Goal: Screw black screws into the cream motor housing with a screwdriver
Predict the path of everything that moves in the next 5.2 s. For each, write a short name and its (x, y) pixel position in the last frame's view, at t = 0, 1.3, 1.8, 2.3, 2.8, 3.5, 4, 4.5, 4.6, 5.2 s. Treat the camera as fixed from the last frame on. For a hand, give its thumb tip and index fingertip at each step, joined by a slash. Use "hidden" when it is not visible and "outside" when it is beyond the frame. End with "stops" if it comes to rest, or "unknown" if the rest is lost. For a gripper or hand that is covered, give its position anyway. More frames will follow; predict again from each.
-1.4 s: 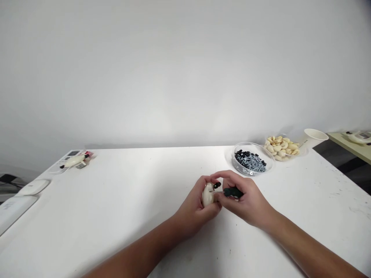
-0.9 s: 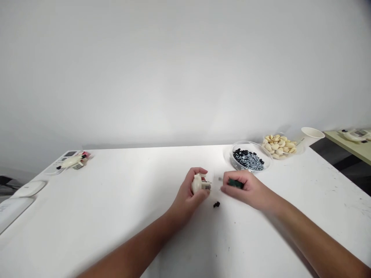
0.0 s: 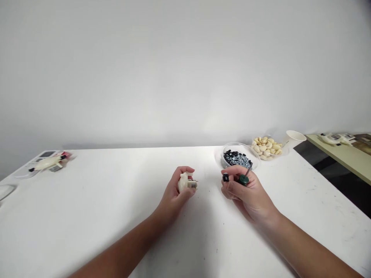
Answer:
cream motor housing: (186, 184) (193, 194) (192, 196) (192, 192) (191, 193) (192, 203) (197, 203) (198, 207) (198, 207) (196, 205)
green-handled screwdriver: (244, 178) (217, 196) (214, 192) (210, 188) (212, 191) (217, 206) (215, 190) (213, 187) stops
black capped screw: (225, 178) (201, 195) (200, 199) (201, 198) (199, 200) (197, 214) (200, 196) (199, 188) stops
left hand: (191, 190)/(193, 174) (201, 198)/(197, 178) (199, 198)/(198, 180) (200, 195)/(195, 172) (199, 195)/(192, 170) (206, 210)/(198, 178) (199, 202)/(205, 188) (196, 184)/(206, 193) (197, 182)/(206, 192) (197, 177)/(202, 192)
right hand: (223, 184)/(224, 174) (199, 201)/(202, 197) (200, 194)/(199, 197) (202, 193)/(202, 196) (200, 196)/(200, 198) (203, 213)/(200, 208) (202, 195)/(201, 194) (202, 188)/(202, 191) stops

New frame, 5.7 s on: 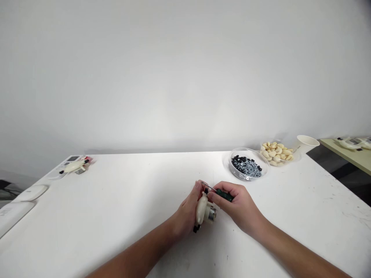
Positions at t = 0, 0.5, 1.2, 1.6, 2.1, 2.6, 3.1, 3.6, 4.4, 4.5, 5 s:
cream motor housing: (204, 211) (203, 210) (193, 193) (193, 193) (193, 194) stops
green-handled screwdriver: (220, 193) (220, 191) (221, 186) stops
black capped screw: (206, 191) (207, 190) (195, 178) (196, 178) (196, 179) stops
left hand: (201, 181)/(209, 197) (207, 183)/(207, 193) (196, 170)/(197, 180) (197, 170)/(197, 180) (195, 171)/(197, 181) (195, 171)/(197, 180) (196, 172)/(197, 181) (196, 172)/(197, 180) (196, 173)/(198, 182) stops
right hand: (208, 193)/(209, 199) (210, 191)/(211, 192) (217, 190)/(213, 185) (218, 191)/(213, 185) (218, 191)/(212, 185) (218, 190)/(212, 184) (219, 189)/(212, 182) (216, 190)/(211, 186) (214, 187)/(216, 189) (214, 187)/(215, 190) (215, 182)/(217, 197)

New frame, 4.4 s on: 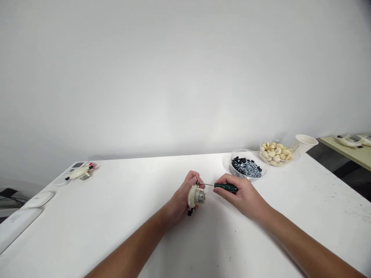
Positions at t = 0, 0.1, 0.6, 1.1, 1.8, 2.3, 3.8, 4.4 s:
cream motor housing: (195, 196) (195, 197) (195, 198) (196, 197) (196, 198) (204, 221) (201, 219) (208, 199)
green-handled screwdriver: (221, 186) (221, 186) (223, 188) (222, 188) (223, 188) (236, 197) (234, 210) (234, 190)
black capped screw: (197, 182) (197, 182) (197, 183) (198, 181) (200, 183) (215, 206) (211, 205) (212, 187)
left hand: (197, 175)/(199, 184) (197, 175)/(199, 184) (195, 175)/(201, 185) (196, 175)/(201, 184) (198, 175)/(200, 183) (217, 198)/(218, 211) (207, 203)/(215, 214) (215, 196)/(208, 191)
right hand: (215, 188)/(217, 191) (215, 188)/(216, 191) (216, 183)/(219, 198) (214, 189)/(225, 198) (216, 188)/(228, 197) (214, 205)/(213, 201) (217, 206)/(205, 200) (216, 188)/(213, 190)

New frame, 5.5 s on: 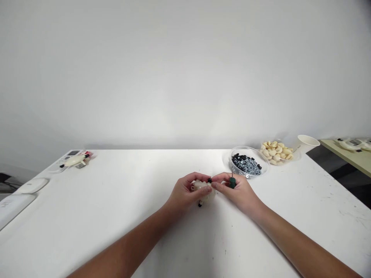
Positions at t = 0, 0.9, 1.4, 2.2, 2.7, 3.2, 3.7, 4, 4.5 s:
cream motor housing: (203, 192) (204, 191) (203, 191) (203, 189) (207, 193) (206, 193) (207, 194) (207, 195) (195, 189)
green-handled screwdriver: (232, 181) (232, 184) (231, 184) (231, 182) (231, 184) (232, 187) (231, 191) (231, 192) (224, 176)
black capped screw: (210, 181) (210, 182) (210, 183) (211, 181) (210, 185) (207, 185) (208, 185) (207, 185) (196, 173)
left hand: (212, 188)/(209, 182) (208, 187)/(203, 187) (209, 189)/(205, 185) (210, 189)/(207, 184) (203, 187)/(207, 189) (207, 187)/(206, 188) (208, 188)/(209, 187) (207, 187)/(208, 189) (196, 172)/(198, 178)
right hand: (212, 183)/(211, 181) (212, 183)/(211, 183) (213, 183)/(210, 184) (213, 181)/(212, 185) (212, 182)/(212, 189) (210, 188)/(209, 190) (211, 188)/(210, 190) (211, 189)/(209, 191) (219, 182)/(222, 181)

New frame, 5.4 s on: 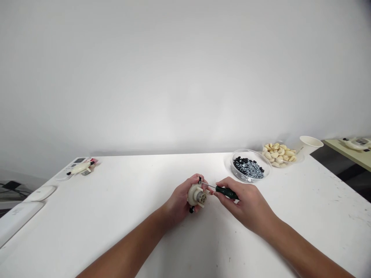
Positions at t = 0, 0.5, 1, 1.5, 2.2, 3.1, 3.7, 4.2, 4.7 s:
right hand: (217, 194)/(219, 194) (218, 193)/(218, 193) (215, 192)/(221, 198) (220, 194)/(225, 195) (216, 190)/(226, 199) (222, 192)/(222, 193) (217, 191)/(226, 201) (217, 185)/(223, 194) (214, 194)/(220, 200)

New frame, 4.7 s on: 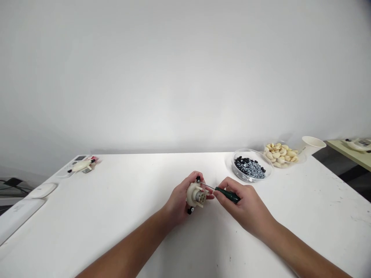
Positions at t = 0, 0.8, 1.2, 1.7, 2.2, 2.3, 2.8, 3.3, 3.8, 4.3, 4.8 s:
cream motor housing: (196, 195) (197, 197) (197, 197) (197, 197) (197, 198) (197, 198) (197, 198) (197, 196) (197, 196) (195, 195) (198, 205)
green-handled screwdriver: (223, 192) (223, 191) (222, 192) (223, 192) (222, 195) (221, 195) (222, 193) (220, 192) (220, 191) (222, 191) (230, 201)
black capped screw: (198, 179) (201, 184) (200, 183) (199, 183) (200, 185) (200, 185) (199, 185) (199, 183) (198, 184) (196, 181) (200, 195)
left hand: (199, 174)/(202, 183) (203, 178)/(201, 184) (202, 178)/(201, 184) (198, 174)/(204, 181) (198, 179)/(201, 183) (198, 179)/(201, 183) (197, 179)/(200, 183) (198, 178)/(199, 181) (196, 179)/(199, 182) (186, 171)/(199, 176) (207, 205)/(203, 184)
right hand: (215, 193)/(221, 199) (220, 194)/(221, 195) (219, 195)/(219, 193) (219, 196)/(219, 196) (217, 196)/(218, 197) (217, 197)/(219, 198) (213, 189)/(219, 201) (218, 196)/(224, 200) (212, 189)/(223, 198) (214, 188)/(218, 198) (216, 201)/(233, 205)

